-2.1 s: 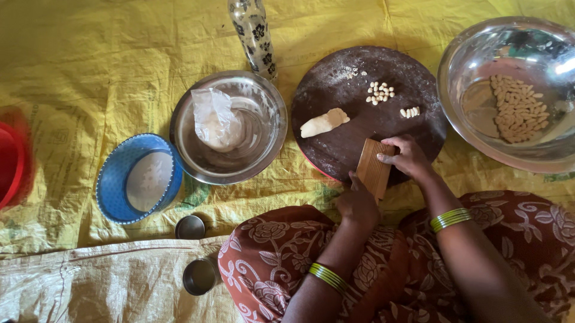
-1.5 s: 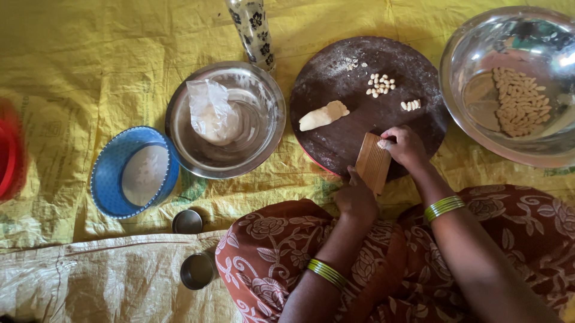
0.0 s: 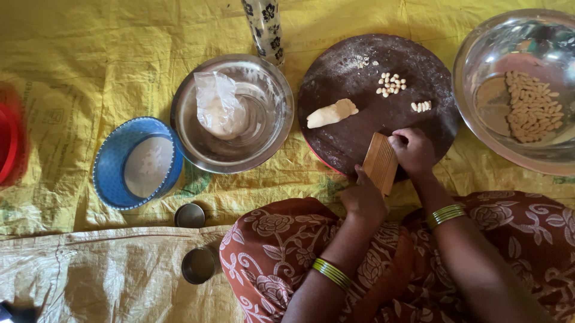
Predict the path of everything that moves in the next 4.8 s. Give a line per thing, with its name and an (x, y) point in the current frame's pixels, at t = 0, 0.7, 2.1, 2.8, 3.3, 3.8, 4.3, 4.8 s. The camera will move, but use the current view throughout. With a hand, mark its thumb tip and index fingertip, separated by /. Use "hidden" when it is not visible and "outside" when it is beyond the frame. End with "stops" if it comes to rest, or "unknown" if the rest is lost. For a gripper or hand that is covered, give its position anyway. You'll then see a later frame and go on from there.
small dough piece: (393, 140) (428, 105) stops
small dough piece: hidden hidden (388, 91) (390, 106) stops
right hand: (393, 136)/(397, 131) (426, 110)/(428, 107) (385, 111)/(389, 91) (388, 120)/(391, 115) (393, 128)/(389, 113) (398, 133)/(405, 132) (410, 137)/(408, 131) (406, 133)/(405, 124)

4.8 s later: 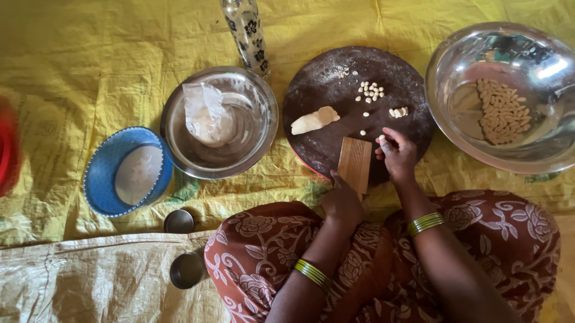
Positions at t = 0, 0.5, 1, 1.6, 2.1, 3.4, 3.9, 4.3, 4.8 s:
small dough piece: (382, 138) (360, 152) (356, 155) (359, 152) (362, 149) (381, 130) (414, 110) (406, 111) (408, 109)
right hand: (382, 139)/(381, 131) (360, 152)/(362, 147) (355, 159)/(357, 154) (357, 158)/(368, 141) (361, 147)/(369, 142) (382, 130)/(387, 128) (416, 111)/(418, 110) (407, 115)/(407, 110) (371, 129)/(368, 124)

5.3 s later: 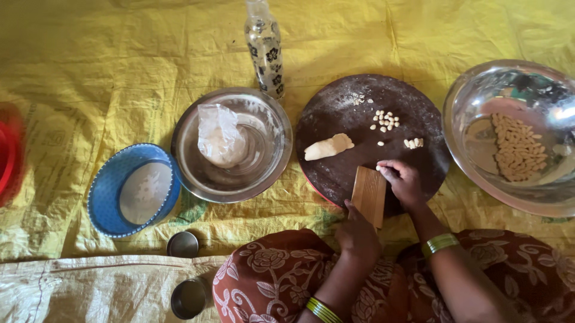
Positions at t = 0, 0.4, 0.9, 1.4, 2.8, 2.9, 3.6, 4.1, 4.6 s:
small dough piece: (378, 168) (375, 179) (373, 180) (372, 180) (381, 172) (380, 171) (425, 147) (417, 140) hidden
right hand: (381, 169)/(380, 164) (377, 180)/(376, 175) (372, 183)/(376, 172) (371, 178)/(377, 167) (391, 171)/(384, 165) (385, 174)/(385, 166) (428, 144)/(431, 142) (421, 141)/(420, 139) (396, 150)/(394, 143)

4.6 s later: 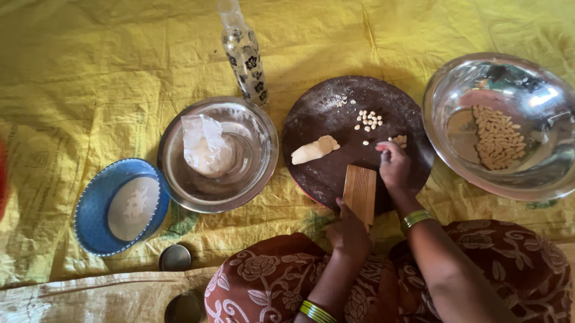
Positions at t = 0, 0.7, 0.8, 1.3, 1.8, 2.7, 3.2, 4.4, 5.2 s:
small dough piece: (366, 143) (372, 167) (364, 175) (362, 182) (363, 178) (366, 172) (367, 168) (415, 148) hidden
right hand: (384, 149)/(381, 143) (374, 167)/(373, 163) (369, 174)/(368, 170) (364, 185)/(364, 180) (362, 184)/(367, 168) (370, 161)/(372, 161) (376, 164)/(377, 161) (417, 145)/(418, 145) (415, 152)/(414, 146)

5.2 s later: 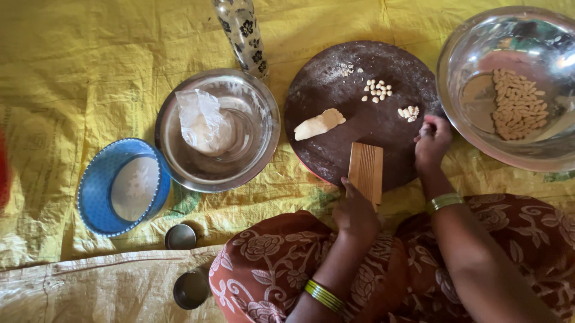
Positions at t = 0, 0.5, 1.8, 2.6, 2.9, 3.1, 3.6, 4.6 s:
small dough piece: (376, 100) (376, 100) (385, 147) (394, 139) (383, 144) (377, 147) (366, 160) (367, 154)
right hand: (425, 123)/(425, 116) (379, 113)/(378, 95) (385, 147)/(386, 140) (394, 139)/(387, 137) (386, 143)/(380, 138) (379, 148)/(375, 141) (366, 161)/(369, 157) (363, 154)/(370, 144)

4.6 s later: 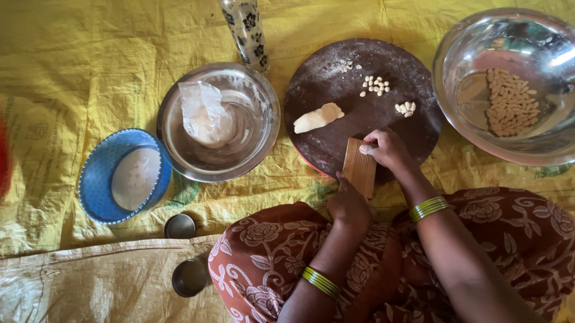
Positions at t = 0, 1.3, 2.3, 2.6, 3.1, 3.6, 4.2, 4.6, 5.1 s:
small dough piece: (365, 149) (388, 136) (413, 105) (412, 108) hidden hidden hidden hidden hidden
small dough piece: hidden hidden hidden hidden (386, 87) (380, 120) (369, 141) (363, 154) (363, 154)
right hand: (361, 148)/(368, 140) (396, 136)/(391, 133) (414, 108)/(415, 104) (422, 108)/(421, 106) (380, 117)/(388, 89) (384, 116)/(384, 108) (370, 144)/(369, 140) (366, 157)/(363, 150) (361, 156)/(367, 140)

